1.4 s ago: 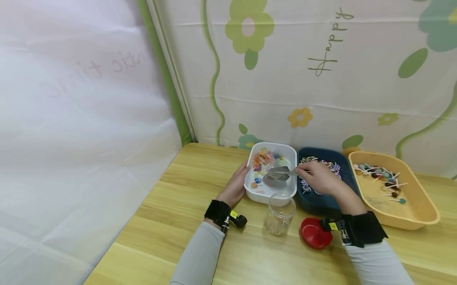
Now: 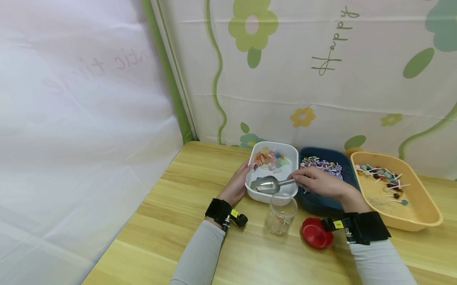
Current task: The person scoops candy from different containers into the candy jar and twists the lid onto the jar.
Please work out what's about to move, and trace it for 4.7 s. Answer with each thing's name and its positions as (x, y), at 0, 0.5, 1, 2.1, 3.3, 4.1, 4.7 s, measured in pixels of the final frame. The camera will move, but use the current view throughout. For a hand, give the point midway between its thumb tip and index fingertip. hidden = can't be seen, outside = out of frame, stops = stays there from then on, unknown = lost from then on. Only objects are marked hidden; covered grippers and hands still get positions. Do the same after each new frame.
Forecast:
metal scoop: (271, 185) (270, 180) (272, 173) (305, 156) (317, 179) (287, 173) (276, 171)
right hand: (293, 180) (295, 177) (297, 172) (341, 157) (357, 166) (304, 171) (295, 173)

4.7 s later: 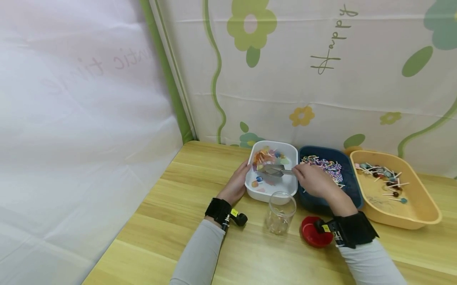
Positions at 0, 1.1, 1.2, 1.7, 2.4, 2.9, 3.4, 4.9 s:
metal scoop: (276, 170) (270, 176) (270, 177) (270, 178) (271, 173) (275, 168) (282, 159) (322, 191)
right hand: (294, 173) (292, 175) (292, 176) (296, 177) (298, 173) (301, 171) (310, 166) (364, 176)

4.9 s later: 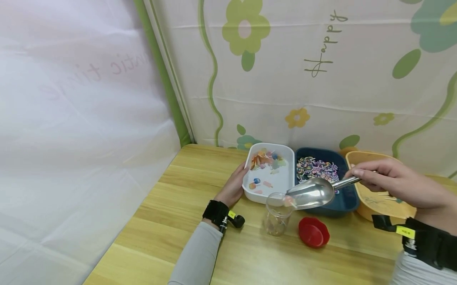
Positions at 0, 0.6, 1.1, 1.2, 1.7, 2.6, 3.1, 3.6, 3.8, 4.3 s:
metal scoop: (317, 192) (316, 187) (303, 167) (300, 166) (289, 173) (285, 177) (278, 175) (265, 178) (265, 179) hidden
right hand: (357, 176) (357, 172) (342, 163) (337, 163) (310, 165) (298, 168) (296, 169) (286, 178) (289, 179) unknown

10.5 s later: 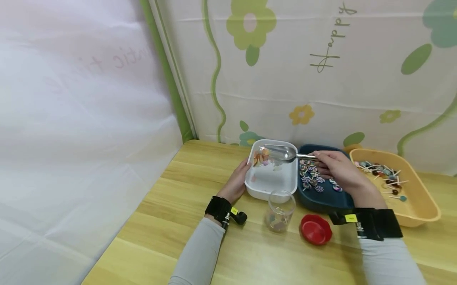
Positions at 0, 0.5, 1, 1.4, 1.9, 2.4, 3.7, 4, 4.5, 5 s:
metal scoop: (286, 154) (310, 168) (317, 190) (311, 176) (285, 174) (276, 176) (269, 169) (270, 168) stops
right hand: (316, 159) (351, 162) (354, 172) (350, 163) (310, 163) (297, 168) (294, 169) (295, 168) stops

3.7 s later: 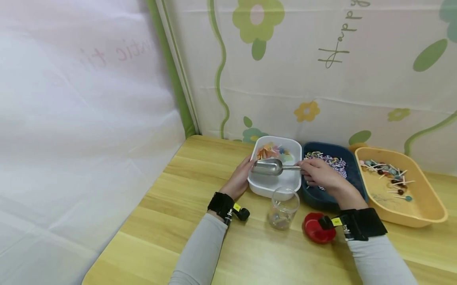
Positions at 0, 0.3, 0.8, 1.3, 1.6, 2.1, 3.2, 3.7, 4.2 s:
metal scoop: (273, 167) (274, 166) (276, 163) (275, 163) (279, 161) (309, 152) (312, 171) (290, 167) (282, 161)
right hand: (298, 167) (299, 166) (302, 164) (301, 165) (306, 163) (348, 156) (347, 159) (307, 159) (298, 162)

